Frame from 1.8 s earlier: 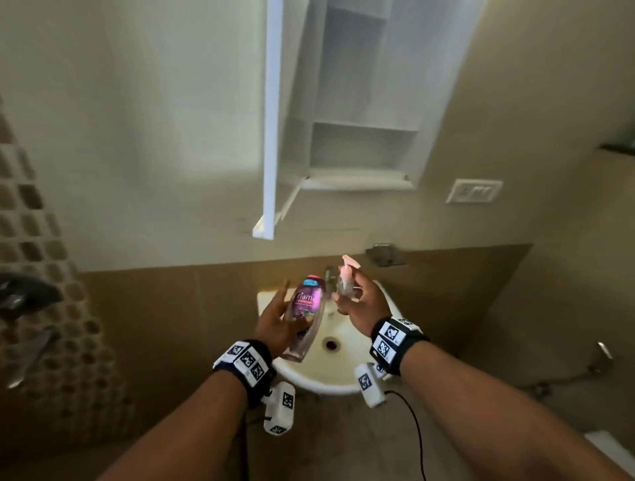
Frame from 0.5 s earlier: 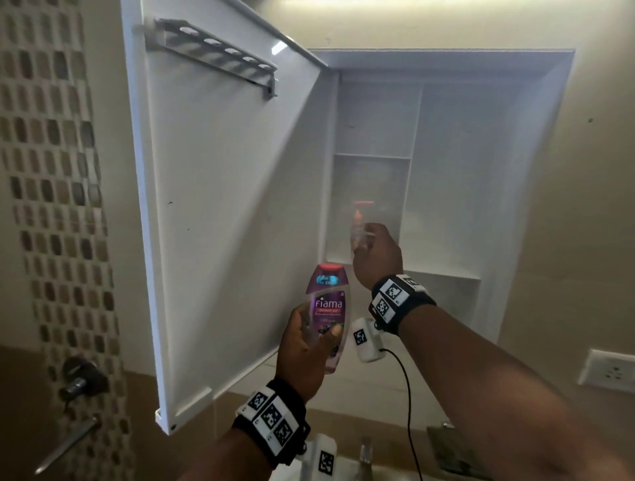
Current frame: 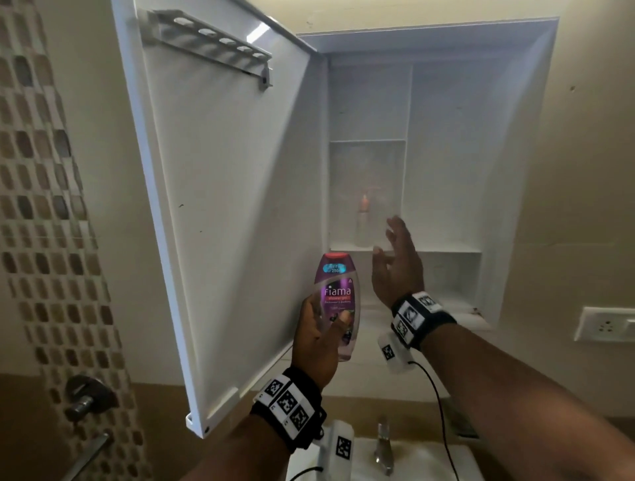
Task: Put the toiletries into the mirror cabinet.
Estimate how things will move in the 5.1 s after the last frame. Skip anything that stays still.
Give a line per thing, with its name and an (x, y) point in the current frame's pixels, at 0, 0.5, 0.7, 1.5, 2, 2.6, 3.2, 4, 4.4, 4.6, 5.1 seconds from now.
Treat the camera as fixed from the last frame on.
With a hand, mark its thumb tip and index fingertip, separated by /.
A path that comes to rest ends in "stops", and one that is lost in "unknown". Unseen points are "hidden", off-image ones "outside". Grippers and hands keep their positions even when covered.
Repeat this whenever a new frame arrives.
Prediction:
purple Fiama shower gel bottle: (336, 304) (415, 243) (456, 202) (439, 199) (439, 199) (439, 199) hidden hidden hidden hidden hidden
left hand: (347, 313)/(333, 295) (404, 261)/(391, 239) (416, 259)/(422, 221) (433, 266)/(415, 227) (445, 268)/(410, 222) (383, 381)/(365, 332) outside outside outside outside outside
right hand: (376, 248)/(391, 216) (418, 270)/(431, 250) (457, 229)/(471, 216) (447, 221)/(445, 214) (441, 229)/(467, 212) (386, 360)/(386, 331) outside outside outside outside outside

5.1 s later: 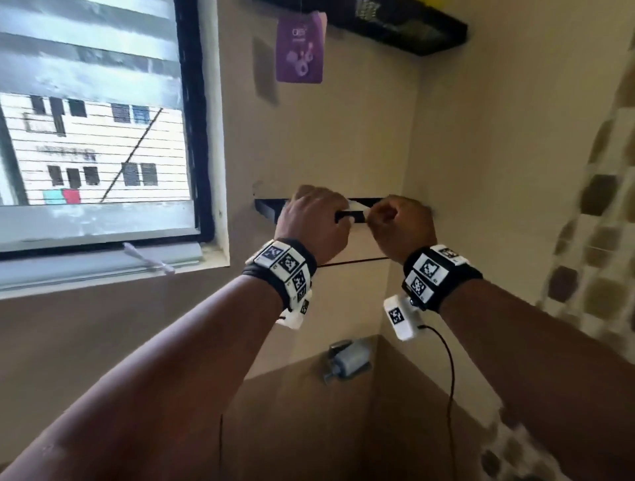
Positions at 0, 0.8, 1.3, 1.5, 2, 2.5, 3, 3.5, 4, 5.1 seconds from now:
small cream bottle with blue cap: (358, 206) (357, 201) (389, 182) (395, 246) (496, 381) outside outside outside outside hidden
small amber bottle with blue cap: hidden (340, 210) (376, 194) (374, 265) (463, 395) outside outside outside outside hidden
left hand: (349, 219)/(346, 208) (335, 204)/(322, 206) (369, 201)/(366, 198) (373, 266)/(376, 263) (457, 387)/(466, 372) outside outside outside outside unknown
right hand: (368, 214)/(371, 219) (356, 201)/(364, 224) (378, 196)/(384, 190) (385, 260)/(390, 247) (480, 391)/(508, 348) outside outside outside outside unknown

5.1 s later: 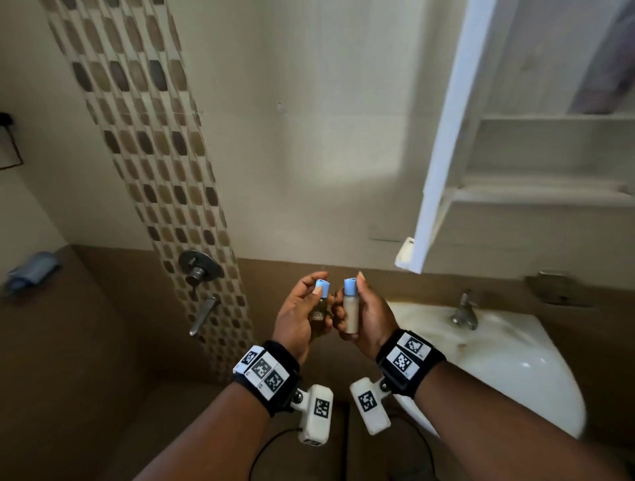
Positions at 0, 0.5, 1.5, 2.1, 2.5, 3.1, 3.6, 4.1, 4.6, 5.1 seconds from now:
small cream bottle with blue cap: (351, 306) (453, 341) (596, 103) outside outside outside outside outside outside hidden
small amber bottle with blue cap: (319, 300) (430, 338) (583, 136) (622, 26) (586, 68) outside outside outside outside hidden
left hand: (322, 289)/(329, 280) (418, 307)/(435, 317) (554, 125)/(583, 131) (613, 4)/(614, 2) (572, 40)/(568, 41) outside outside (617, 49)/(550, 9) (541, 183)/(520, 181) (436, 296)/(449, 306)
right hand: (358, 274)/(339, 300) (455, 306)/(447, 333) (575, 113)/(574, 102) outside outside (561, 45)/(553, 1) outside outside (511, 158)/(506, 163) (446, 284)/(444, 288)

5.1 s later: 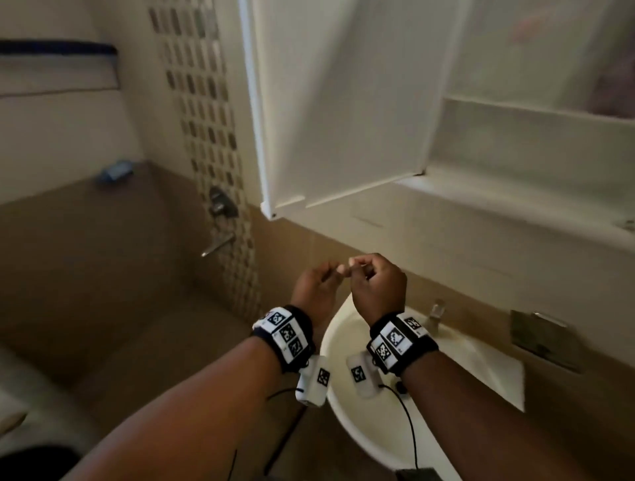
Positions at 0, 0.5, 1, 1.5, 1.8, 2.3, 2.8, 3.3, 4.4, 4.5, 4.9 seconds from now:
pink soap dish: hidden hidden outside outside outside outside outside outside (76, 133) (83, 141) (119, 159)
yellow soap dish: hidden hidden outside outside outside outside outside outside (114, 135) (119, 146) (149, 168)
left hand: (344, 269)/(346, 281) (162, 262)/(172, 253) (5, 184)/(12, 190) (5, 150)/(8, 157) (17, 100)/(17, 98) outside outside outside (74, 129)/(89, 147) (99, 142)/(99, 153) (125, 174)/(128, 167)
right hand: (354, 260)/(354, 264) (187, 248)/(183, 251) (12, 192)/(13, 197) (8, 157)/(2, 160) (9, 98)/(5, 96) outside outside outside (113, 123)/(113, 128) (119, 136)/(117, 142) (129, 173)/(140, 179)

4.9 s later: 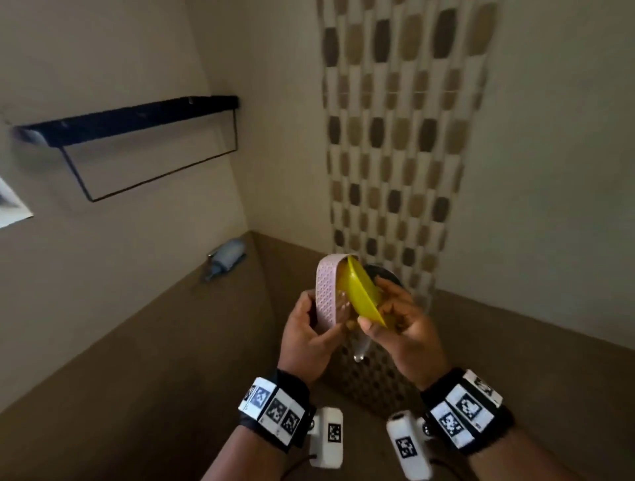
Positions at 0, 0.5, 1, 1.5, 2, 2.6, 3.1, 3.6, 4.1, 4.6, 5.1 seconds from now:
pink soap dish: (331, 292) (492, 383) outside outside hidden hidden hidden hidden outside outside outside
yellow soap dish: (364, 292) (593, 425) outside hidden hidden hidden hidden hidden hidden hidden hidden
left hand: (353, 322)/(335, 297) (505, 428)/(491, 388) outside outside unknown
right hand: (364, 321)/(371, 323) (617, 449)/(594, 424) outside unknown

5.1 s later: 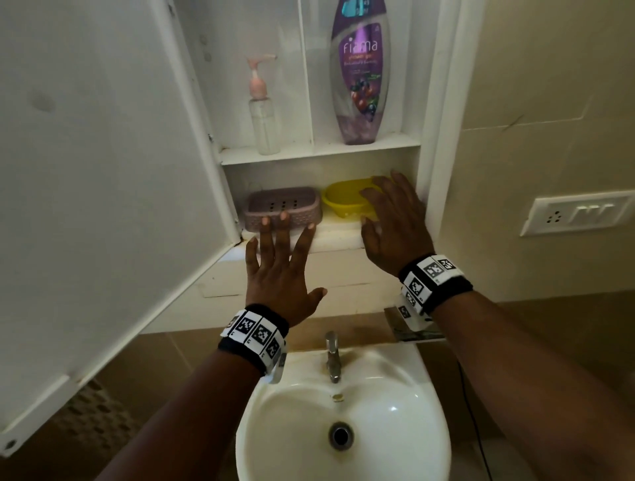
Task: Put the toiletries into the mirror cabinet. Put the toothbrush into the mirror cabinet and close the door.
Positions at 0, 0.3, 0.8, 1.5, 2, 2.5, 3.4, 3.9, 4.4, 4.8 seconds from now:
left hand: (324, 293)/(301, 225) (313, 309)/(300, 245) outside unknown
right hand: (366, 224)/(366, 194) (330, 288)/(344, 252) outside/(121, 468) unknown

